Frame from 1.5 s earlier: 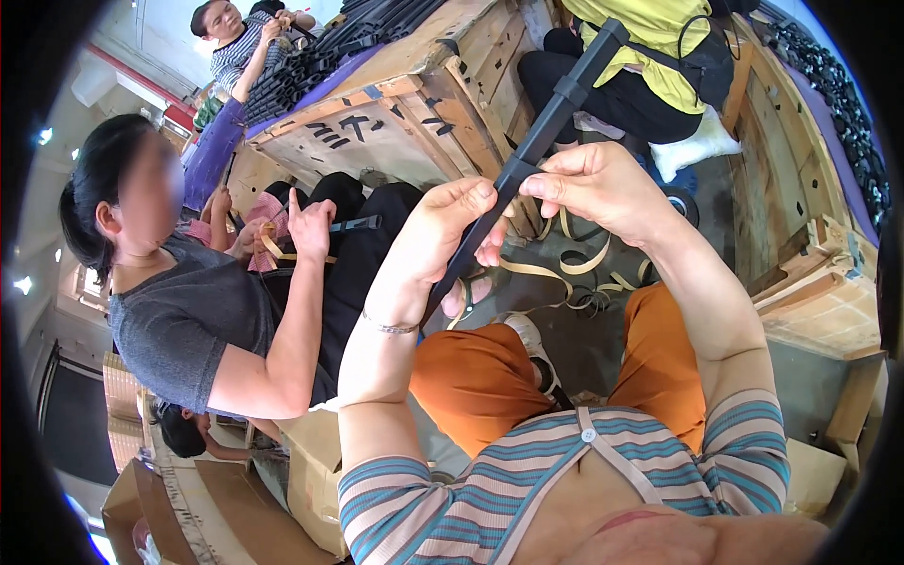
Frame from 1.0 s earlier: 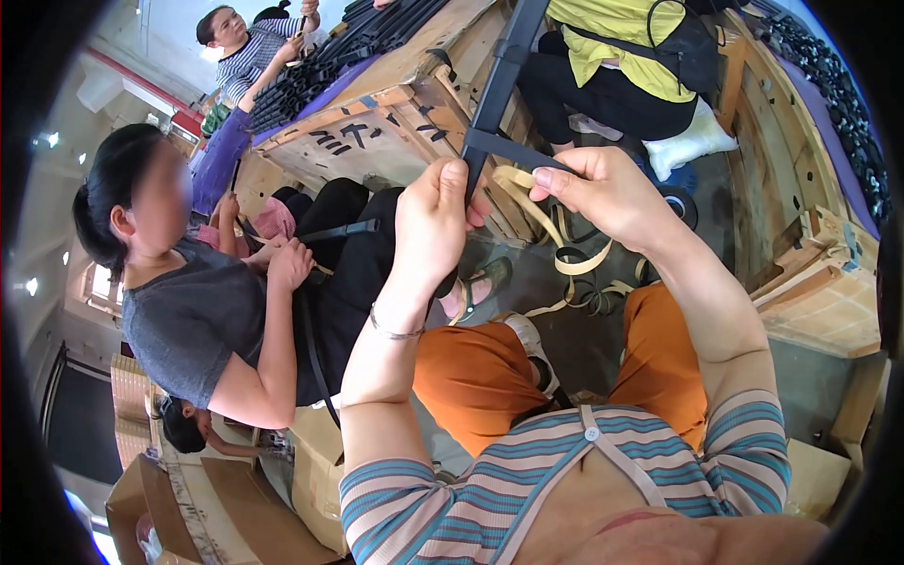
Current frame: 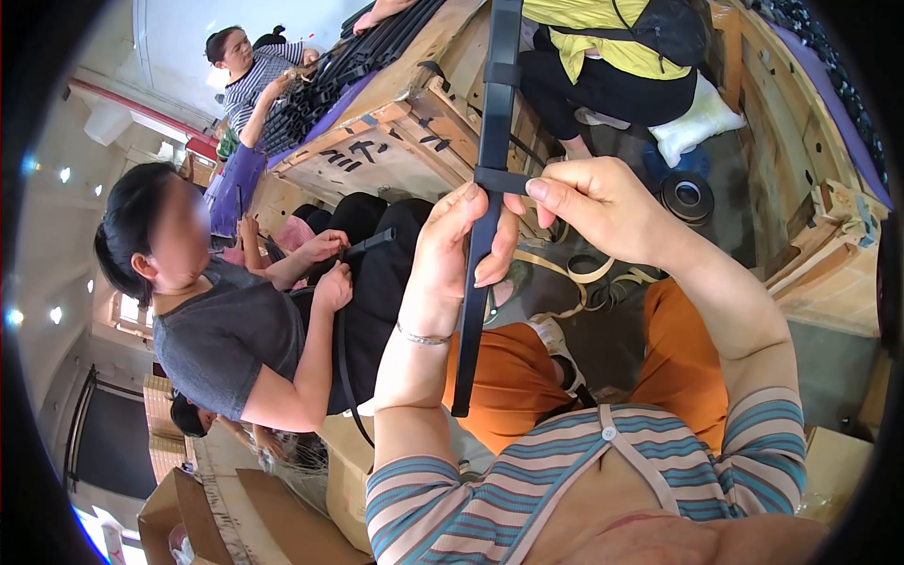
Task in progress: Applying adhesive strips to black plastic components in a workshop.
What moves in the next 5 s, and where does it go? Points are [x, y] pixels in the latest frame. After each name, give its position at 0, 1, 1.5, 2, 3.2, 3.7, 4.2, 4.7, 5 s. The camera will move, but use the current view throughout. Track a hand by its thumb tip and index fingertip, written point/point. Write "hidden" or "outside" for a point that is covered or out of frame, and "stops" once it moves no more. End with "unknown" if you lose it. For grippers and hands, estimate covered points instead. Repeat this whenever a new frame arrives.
long black plastic bar: [494, 145] [498, 145] [457, 147] [471, 173] [488, 111] [453, 179] [435, 173] [451, 178] [473, 169]
black adhesive strip with tan backing: [534, 188] [552, 184] [540, 171] [500, 177] [549, 163] [537, 227] [552, 221] [537, 224] [526, 199]
left hand: [468, 183]/[514, 203] [486, 180]/[521, 217] [436, 184]/[479, 233] [451, 202]/[476, 255] [522, 227]/[532, 232] [499, 205]/[497, 206] [497, 199]/[488, 207] [506, 207]/[490, 212] [523, 209]/[510, 220]
right hand: [533, 188]/[551, 221] [526, 187]/[535, 199] [520, 177]/[537, 195] [478, 212]/[478, 202] [555, 151]/[541, 151] [541, 241]/[507, 214] [551, 220]/[518, 209] [535, 227]/[548, 235] [530, 195]/[541, 211]

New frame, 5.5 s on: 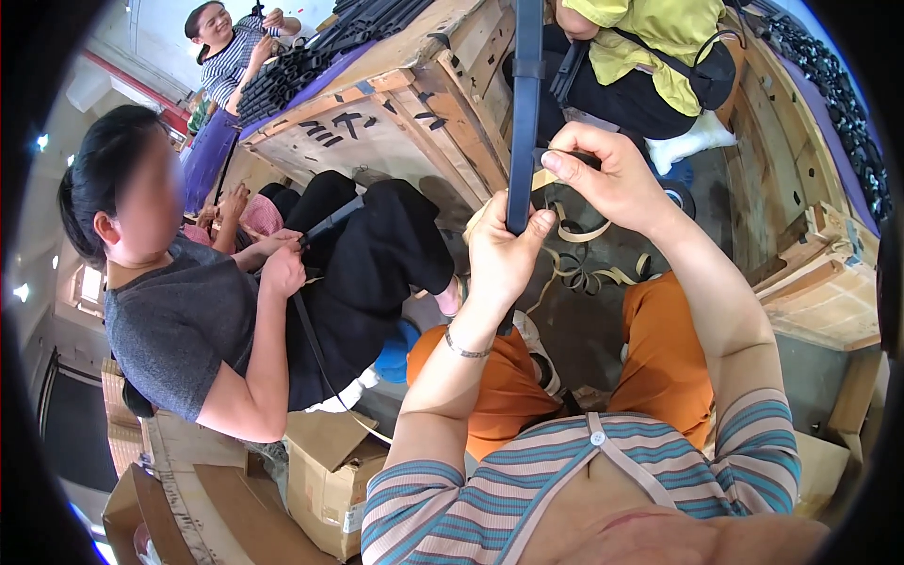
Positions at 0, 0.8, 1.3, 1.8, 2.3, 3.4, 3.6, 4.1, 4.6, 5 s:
long black plastic bar: [524, 141] [528, 143] [528, 141] [532, 133] [523, 134] [518, 135] [517, 134] [525, 155] [514, 141] [491, 129]
left hand: [550, 211]/[532, 219] [555, 216]/[538, 222] [555, 216]/[537, 226] [565, 221]/[548, 230] [550, 214]/[533, 213] [547, 215]/[531, 220] [547, 214]/[529, 221] [551, 210]/[544, 222] [519, 208]/[521, 211] [483, 216]/[510, 207]
right hand: [548, 162]/[555, 170] [546, 159]/[552, 168] [540, 165]/[552, 175] [541, 164]/[549, 170] [541, 174]/[551, 181] [535, 173]/[539, 180] [532, 173]/[537, 180] [529, 156]/[540, 171] [539, 147]/[534, 158] [550, 167]/[552, 184]

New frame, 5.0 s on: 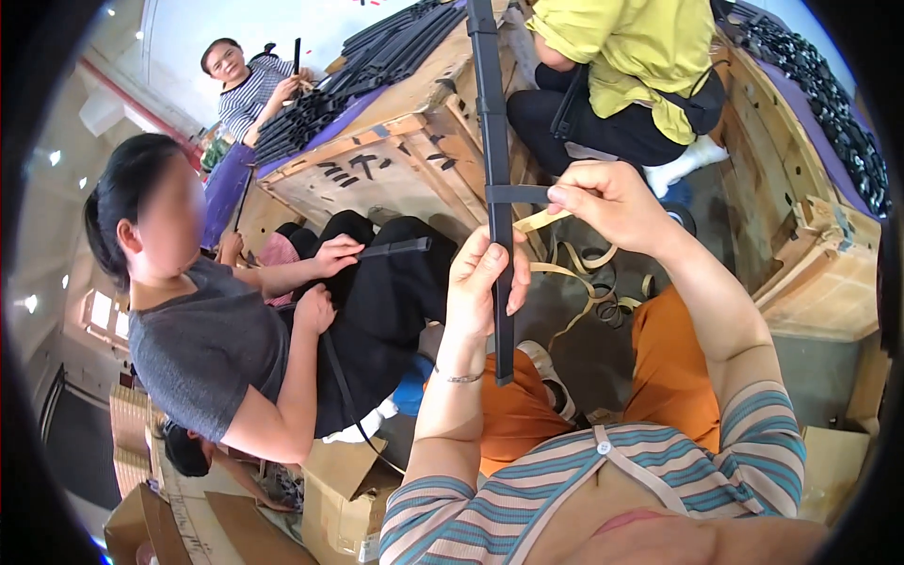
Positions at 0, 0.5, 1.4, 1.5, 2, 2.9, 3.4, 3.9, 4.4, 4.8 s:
long black plastic bar: [497, 167] [510, 161] [471, 169] [476, 169] [490, 188] [501, 192] [469, 204] [508, 171] [553, 158] [564, 149]
black adhesive strip with tan backing: [545, 196] [554, 199] [565, 209] [565, 209] [564, 209] [535, 224] [504, 206] [525, 209] [547, 199] [546, 205]
left hand: [494, 244]/[517, 235] [499, 235]/[528, 235] [454, 239]/[502, 245] [454, 240]/[505, 248] [464, 224]/[514, 268] [483, 225]/[526, 272] [457, 229]/[495, 297] [492, 227]/[526, 293] [529, 229]/[553, 301] [568, 232]/[577, 270]
right hand: [550, 197]/[554, 212] [564, 201]/[570, 211] [580, 210]/[589, 217] [581, 210]/[591, 215] [576, 207]/[591, 214] [529, 232]/[535, 238] [506, 200]/[497, 228] [517, 234]/[510, 227] [575, 187]/[542, 194] [560, 206]/[557, 203]

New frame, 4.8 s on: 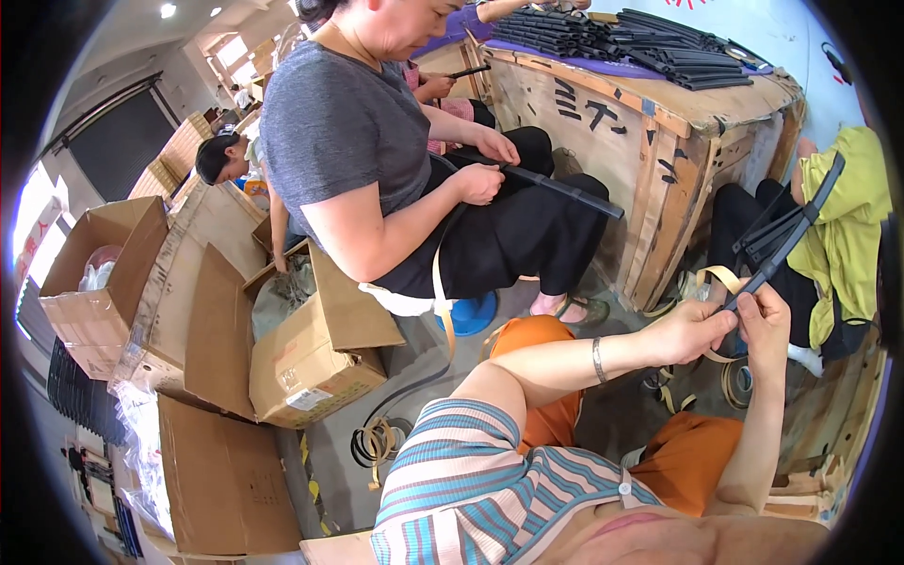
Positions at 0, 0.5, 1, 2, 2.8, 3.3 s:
long black plastic bar: [774, 261] [793, 284] [782, 250] [716, 239] [727, 238] [724, 238]
black adhesive strip with tan backing: [730, 282] [775, 281] [777, 297] [693, 339] [718, 291] [706, 298]
left hand: [730, 315]/[709, 345] [722, 336]/[715, 377] [718, 318]/[713, 335] [703, 301]/[693, 315] [686, 275]/[703, 296] [686, 276]/[707, 285]
right hand: [740, 293]/[735, 288] [792, 287]/[783, 291] [772, 299]/[759, 310] [701, 345]/[707, 354] [720, 295]/[714, 306] [707, 301]/[703, 315]

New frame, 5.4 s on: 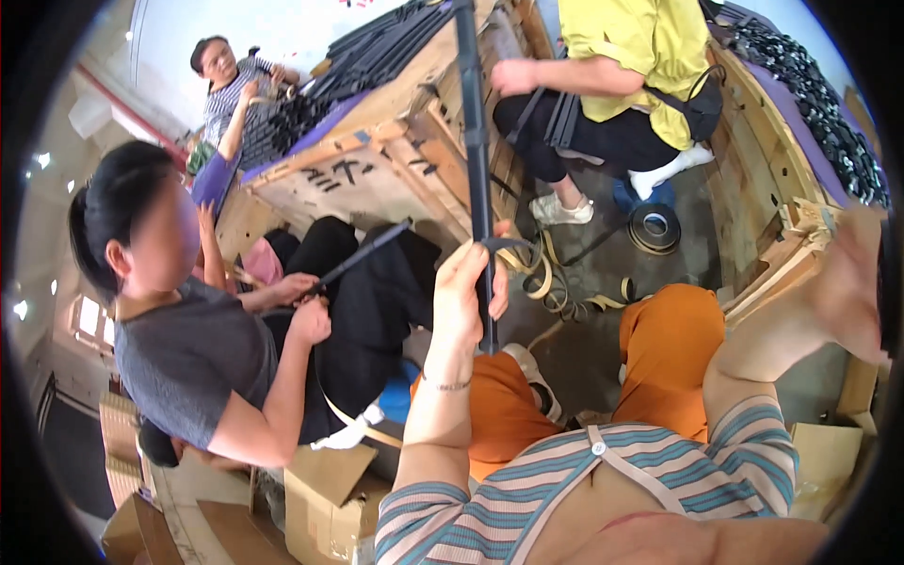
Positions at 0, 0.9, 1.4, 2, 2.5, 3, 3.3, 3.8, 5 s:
long black plastic bar: [477, 155] [482, 169] [488, 171] [538, 151] [538, 154] [510, 152] [516, 152] [513, 157] [476, 168]
left hand: [479, 243]/[503, 226] [471, 241]/[493, 212] [480, 241]/[499, 213] [499, 253]/[513, 275] [497, 246]/[515, 268] [481, 248]/[505, 267] [483, 251]/[505, 271] [482, 246]/[506, 280] [478, 278]/[497, 271]
right hand: [848, 221]/[838, 210] [501, 246]/[520, 257] [493, 223]/[496, 228] [514, 227]/[516, 228] [528, 251]/[543, 255] [514, 247]/[530, 256] [509, 244]/[525, 253] [508, 247]/[529, 260] [527, 264]/[556, 272]

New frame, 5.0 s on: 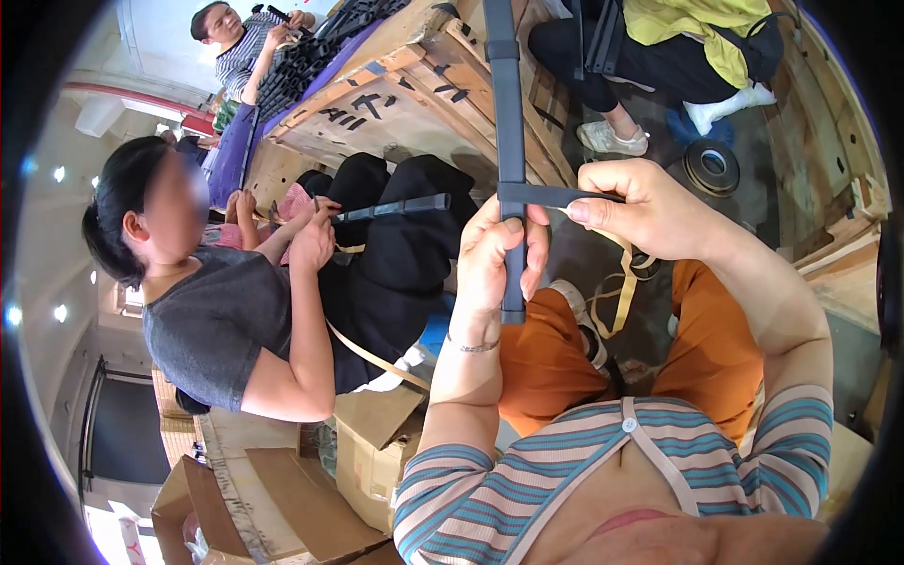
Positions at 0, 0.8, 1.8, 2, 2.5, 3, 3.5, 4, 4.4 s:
long black plastic bar: [506, 92] [447, 118] [453, 103] [468, 106] [445, 106] [432, 107] [448, 104] [433, 113] [440, 111]
black adhesive strip with tan backing: [568, 199] [509, 183] [521, 191] [523, 196] [532, 208] [542, 217] [515, 217] [503, 209] [626, 206]
left hand: [514, 223]/[537, 215] [464, 201]/[492, 201] [478, 203]/[495, 205] [488, 213]/[512, 223] [473, 227]/[511, 252] [466, 246]/[520, 277] [463, 226]/[518, 273] [477, 238]/[526, 263] [474, 216]/[505, 251]
right hand: [573, 209]/[608, 220] [506, 183]/[531, 194] [522, 198]/[558, 208] [524, 202]/[563, 208] [538, 215]/[579, 227] [550, 220]/[587, 236] [528, 222]/[523, 213] [516, 214]/[527, 223] [502, 194]/[513, 196]

